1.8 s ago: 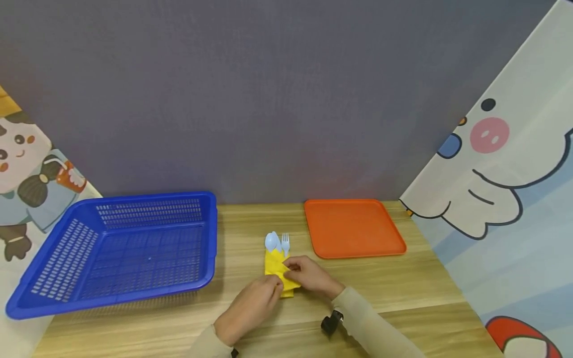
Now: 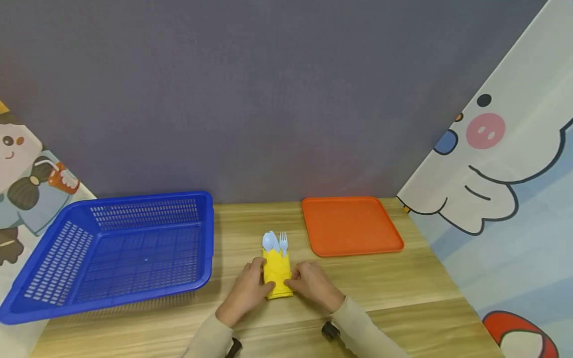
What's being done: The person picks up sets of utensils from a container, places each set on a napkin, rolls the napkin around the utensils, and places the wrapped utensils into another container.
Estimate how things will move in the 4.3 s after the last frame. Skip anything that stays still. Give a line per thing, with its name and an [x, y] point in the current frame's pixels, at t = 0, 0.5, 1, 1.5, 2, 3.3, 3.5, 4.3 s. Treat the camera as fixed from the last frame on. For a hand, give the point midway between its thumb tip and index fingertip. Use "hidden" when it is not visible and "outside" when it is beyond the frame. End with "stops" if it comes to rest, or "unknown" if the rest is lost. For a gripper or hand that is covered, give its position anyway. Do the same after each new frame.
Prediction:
yellow napkin bundle with pale blue utensils: [278, 266] [278, 265] [279, 265] [280, 263] [278, 253] [274, 262] [273, 261] [229, 237]
left hand: [272, 276] [277, 277] [282, 277] [280, 273] [278, 267] [275, 280] [274, 280] [230, 256]
right hand: [292, 287] [293, 287] [294, 286] [293, 284] [293, 276] [288, 290] [286, 289] [282, 281]

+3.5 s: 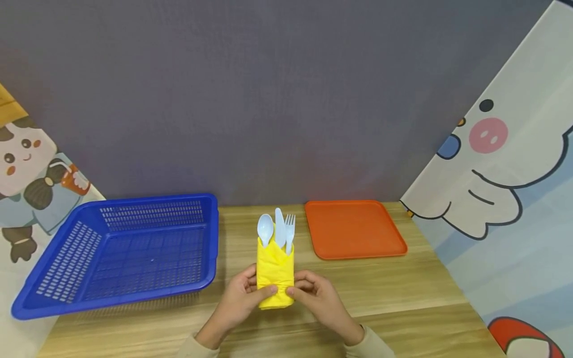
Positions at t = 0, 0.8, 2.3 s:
yellow napkin bundle with pale blue utensils: [276, 262] [233, 238] [191, 245]
left hand: [277, 281] [234, 256] [188, 260]

